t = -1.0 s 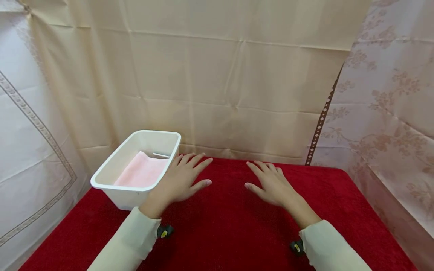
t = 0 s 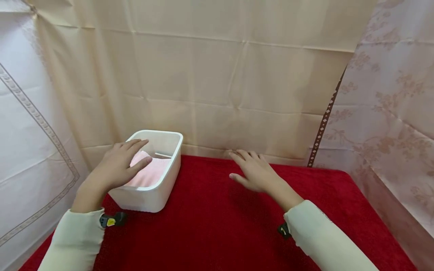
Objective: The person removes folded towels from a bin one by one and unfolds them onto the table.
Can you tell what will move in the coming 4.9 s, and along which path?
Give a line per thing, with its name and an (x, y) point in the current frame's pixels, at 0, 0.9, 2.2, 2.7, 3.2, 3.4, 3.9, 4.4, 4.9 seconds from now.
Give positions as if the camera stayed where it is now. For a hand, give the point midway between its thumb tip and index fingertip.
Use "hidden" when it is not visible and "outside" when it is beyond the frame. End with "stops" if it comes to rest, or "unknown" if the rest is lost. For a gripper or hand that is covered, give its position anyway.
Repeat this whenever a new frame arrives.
pink towel: (146, 172) (146, 172) (146, 172) (146, 172) (146, 172) (146, 172) (146, 172) (146, 172) (132, 176)
left hand: (150, 150) (108, 160) (106, 170) (103, 168) stops
right hand: (230, 165) (196, 156) (149, 156) (134, 162) (131, 168) (130, 170) (129, 175) (132, 178) (137, 179)

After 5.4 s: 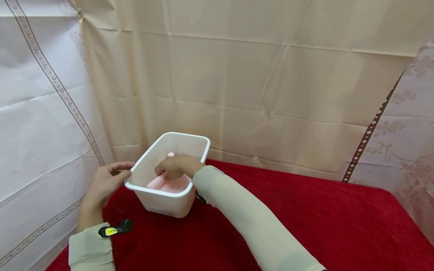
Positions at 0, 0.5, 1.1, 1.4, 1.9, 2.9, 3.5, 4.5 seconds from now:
pink towel: (168, 181) (168, 180) (167, 179) (168, 177) (169, 171) (169, 158) (183, 142) (225, 156)
right hand: (167, 176) (162, 173) (159, 170) (158, 166) (160, 157) (166, 135) (180, 116) (219, 128)

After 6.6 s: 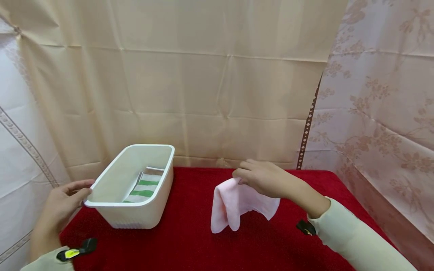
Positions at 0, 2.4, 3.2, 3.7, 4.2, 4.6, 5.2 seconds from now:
pink towel: (241, 202) (232, 195) stops
right hand: (239, 183) (230, 178) (234, 178) stops

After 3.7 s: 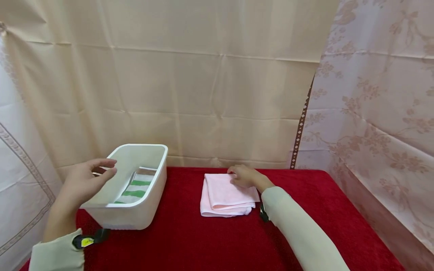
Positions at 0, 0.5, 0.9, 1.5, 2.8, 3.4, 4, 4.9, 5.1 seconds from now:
left hand: (117, 167) (158, 168) (186, 176) (208, 187) (204, 197) (206, 201) stops
right hand: (230, 178) (230, 178) (230, 178) (230, 178) (230, 178) (230, 178) (223, 186) (218, 205) (217, 204)

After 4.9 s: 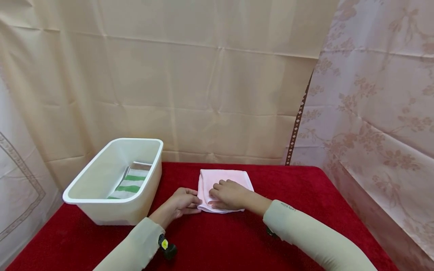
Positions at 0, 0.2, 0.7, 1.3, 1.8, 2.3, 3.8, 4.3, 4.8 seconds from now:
right hand: (214, 201) (213, 200) (215, 198) (230, 179) (227, 175) (224, 193) (241, 179) (239, 180) (237, 177)

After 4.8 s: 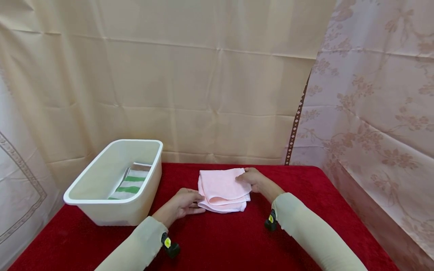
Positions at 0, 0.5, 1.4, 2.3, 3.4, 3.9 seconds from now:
pink towel: (224, 190) (223, 187) (218, 196) (218, 197) (217, 192) (212, 195)
left hand: (205, 197) (202, 192) (193, 189) (200, 198) (200, 192) (193, 187)
right hand: (237, 177) (235, 175) (236, 192) (242, 179) (233, 181) (232, 190)

